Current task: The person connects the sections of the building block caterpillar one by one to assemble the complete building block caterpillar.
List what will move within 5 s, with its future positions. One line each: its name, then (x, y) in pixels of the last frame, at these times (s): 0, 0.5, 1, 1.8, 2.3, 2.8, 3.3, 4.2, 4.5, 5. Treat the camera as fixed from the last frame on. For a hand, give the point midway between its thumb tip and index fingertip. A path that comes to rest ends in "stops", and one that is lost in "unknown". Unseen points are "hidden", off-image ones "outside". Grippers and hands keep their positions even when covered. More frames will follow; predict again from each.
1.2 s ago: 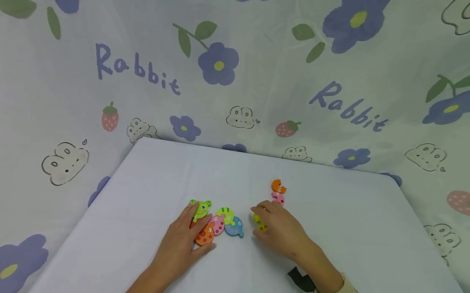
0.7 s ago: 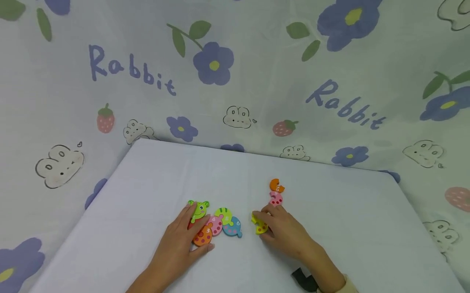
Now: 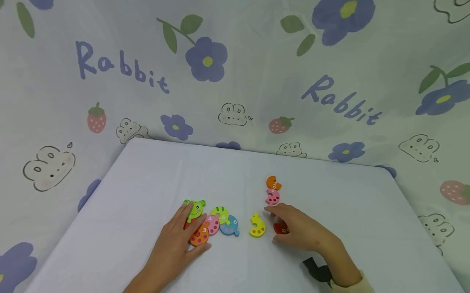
yellow caterpillar block: (257, 227) (257, 228) (243, 236) (239, 236) stops
red caterpillar block: (281, 227) (281, 227) (281, 227) (281, 227) (277, 227) (250, 225) stops
pink caterpillar block: (273, 197) (273, 197) (273, 197) (273, 197) (273, 197) (273, 197) (273, 197) (257, 215) stops
right hand: (264, 228) (251, 233) (238, 239) (258, 233) (270, 232) (241, 230) (259, 208) (249, 222) (254, 214) (264, 192)

